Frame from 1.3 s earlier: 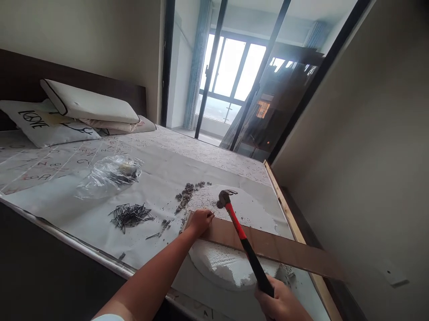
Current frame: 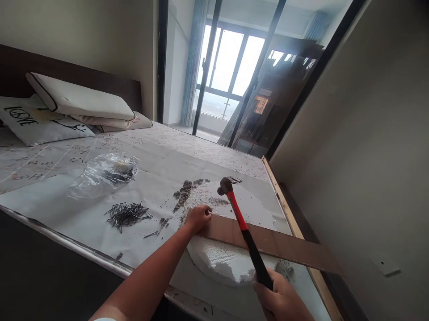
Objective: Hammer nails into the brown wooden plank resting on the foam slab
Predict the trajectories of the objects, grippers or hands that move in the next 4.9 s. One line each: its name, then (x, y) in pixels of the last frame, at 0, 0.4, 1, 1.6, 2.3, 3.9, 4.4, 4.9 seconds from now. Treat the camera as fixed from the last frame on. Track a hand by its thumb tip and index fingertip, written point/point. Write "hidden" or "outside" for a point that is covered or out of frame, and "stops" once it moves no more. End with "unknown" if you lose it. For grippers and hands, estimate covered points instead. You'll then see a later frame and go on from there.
claw hammer with red and black handle: (244, 228) (244, 240) (245, 256) (253, 255) (267, 246) (250, 237) (240, 235) (243, 232)
small dark nail: hidden hidden hidden (180, 204) (218, 210) stops
left hand: (209, 213)/(211, 213) (183, 197)/(185, 197) (144, 239)/(147, 239) (183, 207)/(182, 202) (220, 209)/(220, 210) (215, 214)/(216, 215) stops

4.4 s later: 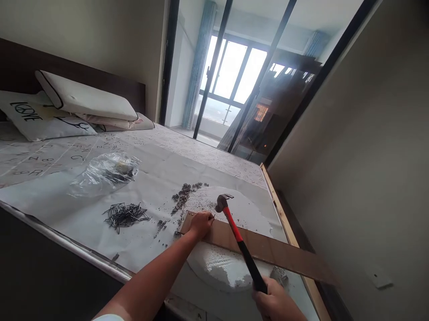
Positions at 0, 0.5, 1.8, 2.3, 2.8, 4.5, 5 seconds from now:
claw hammer with red and black handle: (239, 239) (241, 236) (239, 241) (236, 245) hidden (201, 281) (201, 281)
left hand: (212, 219)/(213, 221) (213, 220)/(213, 222) (212, 219)/(212, 223) (212, 220)/(213, 222) (196, 206)/(198, 203) outside unknown
right hand: (252, 291)/(259, 296) (247, 287)/(257, 295) (247, 288)/(256, 296) (242, 290)/(250, 297) unknown

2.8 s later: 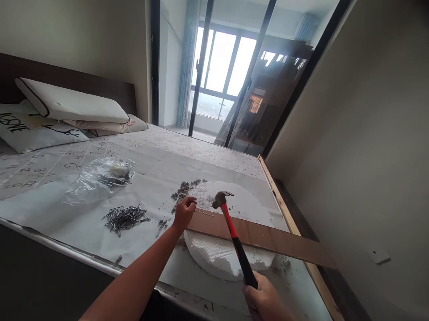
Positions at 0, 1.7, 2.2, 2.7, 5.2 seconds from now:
left hand: (193, 204)/(196, 201) outside unknown

